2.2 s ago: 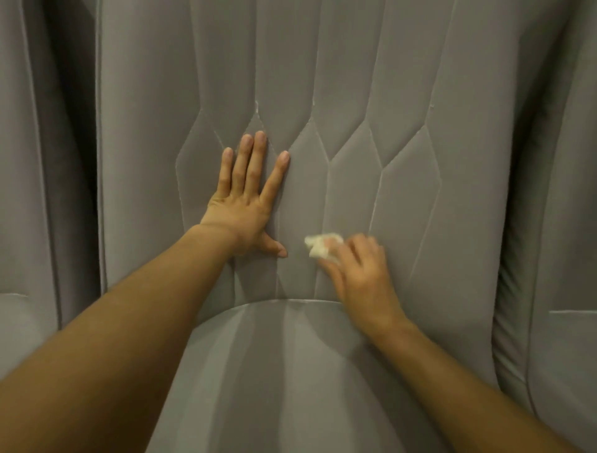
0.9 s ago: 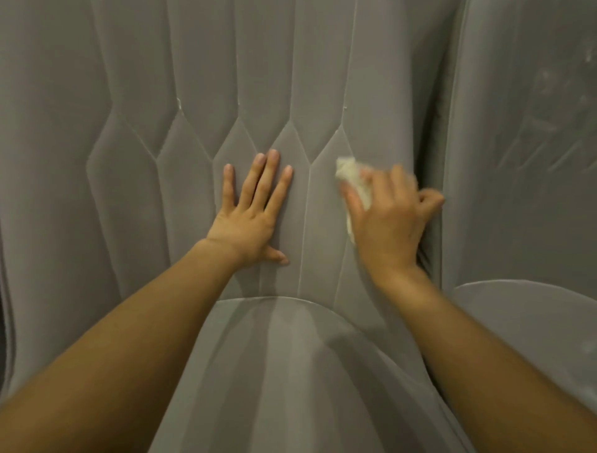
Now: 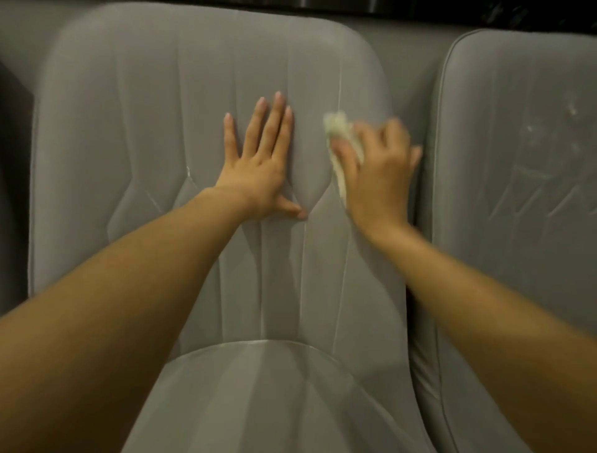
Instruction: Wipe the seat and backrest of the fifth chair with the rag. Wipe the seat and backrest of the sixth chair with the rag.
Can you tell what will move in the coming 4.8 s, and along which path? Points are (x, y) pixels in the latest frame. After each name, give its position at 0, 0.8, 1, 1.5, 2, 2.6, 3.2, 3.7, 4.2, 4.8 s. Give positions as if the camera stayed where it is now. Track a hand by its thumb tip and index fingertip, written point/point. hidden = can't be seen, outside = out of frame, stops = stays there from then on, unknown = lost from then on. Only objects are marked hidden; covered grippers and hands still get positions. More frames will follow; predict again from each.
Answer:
small pale yellow rag: (340, 135) (334, 103) (349, 38) (335, 154) (351, 239) (338, 313) (343, 372) outside outside outside
left hand: (308, 212)/(283, 102) (318, 187)/(286, 75) (320, 188)/(289, 78) (325, 214)/(305, 102) (328, 259)/(306, 154) (299, 339)/(296, 254) (307, 387)/(299, 318) outside/(313, 405) outside/(366, 435) outside/(471, 440)
right hand: (338, 137)/(351, 136) (335, 102)/(343, 92) (348, 30)/(361, 17) (334, 158)/(337, 143) (345, 237)/(356, 219) (334, 312)/(344, 300) (348, 373)/(356, 375) outside outside outside

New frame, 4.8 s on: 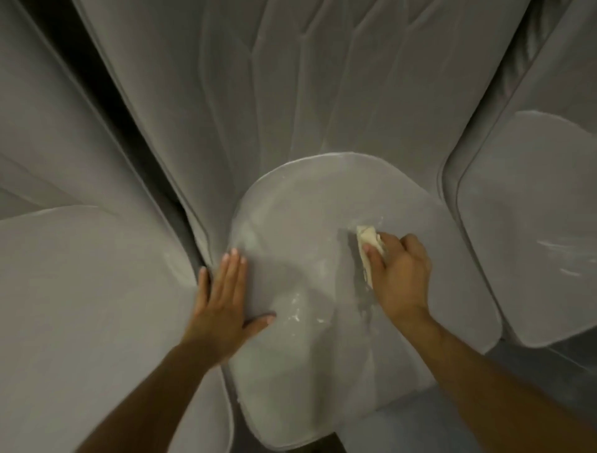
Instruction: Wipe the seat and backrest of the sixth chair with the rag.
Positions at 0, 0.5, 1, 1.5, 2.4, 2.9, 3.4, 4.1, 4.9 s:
small pale yellow rag: (368, 242) (340, 235) (309, 248) (416, 191) (373, 162) (285, 198) (298, 165) (276, 168) (299, 230)
left hand: (276, 305)/(242, 261) (288, 286)/(242, 253) (294, 286)/(256, 226) (319, 263)/(265, 218) (314, 262)/(265, 224) (313, 263)/(265, 223) (279, 262)/(233, 224) (275, 261)/(225, 223) (281, 268)/(231, 228)
right hand: (371, 243)/(378, 237) (345, 238)/(345, 234) (315, 252)/(309, 241) (424, 203)/(423, 187) (382, 169)/(376, 155) (297, 198)/(284, 183) (300, 163)/(301, 156) (279, 167)/(283, 164) (296, 233)/(290, 220)

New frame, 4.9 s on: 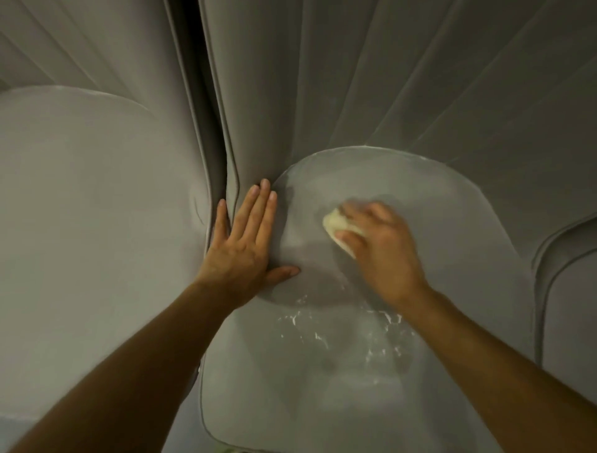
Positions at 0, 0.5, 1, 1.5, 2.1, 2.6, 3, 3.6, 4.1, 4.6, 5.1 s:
small pale yellow rag: (340, 227) (372, 195) (371, 199) (394, 162) (414, 164) (351, 158) (338, 150) (289, 208) (274, 194) (287, 183) (290, 177)
left hand: (300, 259)/(267, 190) (301, 259)/(272, 192) (308, 251)/(278, 186) (307, 250)/(277, 187) (308, 250)/(280, 186) (310, 249)/(279, 185) (302, 252)/(270, 182) (286, 279)/(243, 213) (285, 276)/(243, 214) (292, 308)/(245, 244) (279, 327)/(215, 253)
right hand: (334, 230)/(335, 212) (387, 208)/(381, 176) (385, 217)/(379, 183) (395, 177)/(395, 154) (415, 176)/(423, 154) (358, 171)/(357, 140) (333, 173)/(339, 149) (301, 218)/(288, 192) (280, 198)/(274, 172) (287, 190)/(281, 163) (294, 179)/(294, 154)

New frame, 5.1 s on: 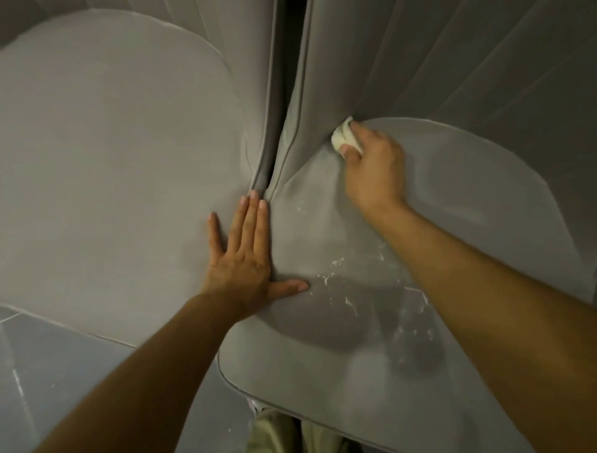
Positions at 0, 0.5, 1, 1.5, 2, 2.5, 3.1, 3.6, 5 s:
small pale yellow rag: (344, 137) (302, 249) (307, 261) (470, 193) (519, 236) (544, 274) (497, 277) (434, 296) (395, 231)
left hand: (313, 280)/(259, 197) (311, 289)/(261, 202) (318, 312)/(266, 211) (371, 314)/(337, 206) (374, 347)/(343, 218) (356, 367)/(325, 234) (345, 355)/(331, 234) (348, 354)/(331, 234) (331, 361)/(290, 247)
right hand: (350, 139)/(353, 115) (313, 251)/(292, 234) (317, 261)/(295, 241) (479, 206)/(475, 180) (524, 249)/(532, 220) (549, 288)/(568, 250) (512, 294)/(507, 258) (437, 318)/(438, 280) (396, 244)/(408, 216)

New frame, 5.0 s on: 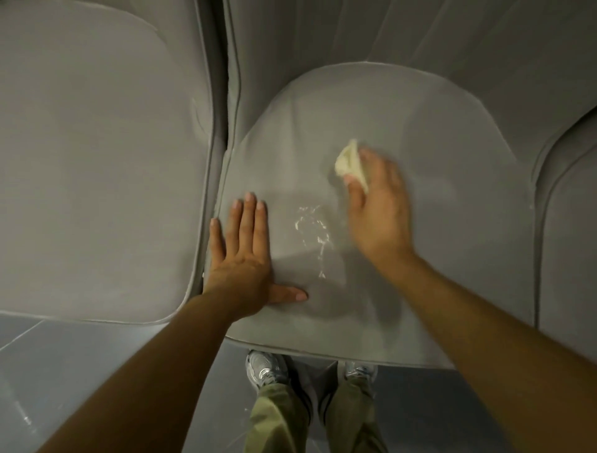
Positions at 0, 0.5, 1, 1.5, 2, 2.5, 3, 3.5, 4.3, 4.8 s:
small pale yellow rag: (351, 164) (302, 205) (323, 189) (316, 163) (317, 155) (300, 196) (337, 202) (388, 196) (525, 185) (503, 173)
left hand: (314, 295)/(256, 197) (312, 294)/(256, 197) (311, 291)/(253, 199) (310, 289)/(254, 198) (310, 290)/(255, 197) (307, 308)/(243, 216) (317, 324)/(251, 240) (323, 326)/(259, 239) (387, 319)/(340, 217) (408, 313)/(362, 223)
right hand: (352, 175)/(361, 149) (310, 213)/(307, 192) (316, 197)/(328, 162) (315, 174)/(332, 146) (312, 167)/(331, 141) (304, 205)/(305, 189) (341, 214)/(341, 191) (392, 204)/(397, 175) (525, 190)/(532, 169) (510, 187)/(508, 164)

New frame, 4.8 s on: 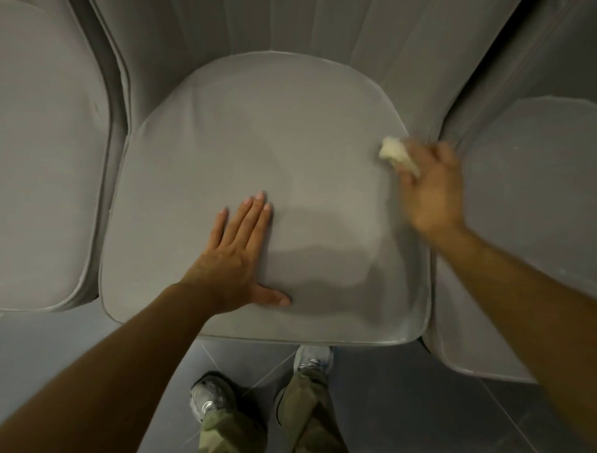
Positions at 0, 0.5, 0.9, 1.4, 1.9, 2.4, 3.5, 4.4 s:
small pale yellow rag: (397, 154) (396, 224) (340, 220) (203, 243) (154, 256) (171, 306) (338, 89) outside
left hand: (298, 290)/(265, 206) (264, 295)/(229, 209) (190, 323)/(134, 213) (151, 333)/(107, 227) (129, 339)/(81, 240) (148, 351)/(115, 247) (218, 159)/(152, 42) (186, 57)/outside
right hand: (403, 167)/(403, 145) (394, 236)/(402, 227) (336, 228)/(354, 213) (197, 254)/(211, 233) (149, 266)/(159, 242) (174, 312)/(177, 287) (331, 87)/(347, 61) outside

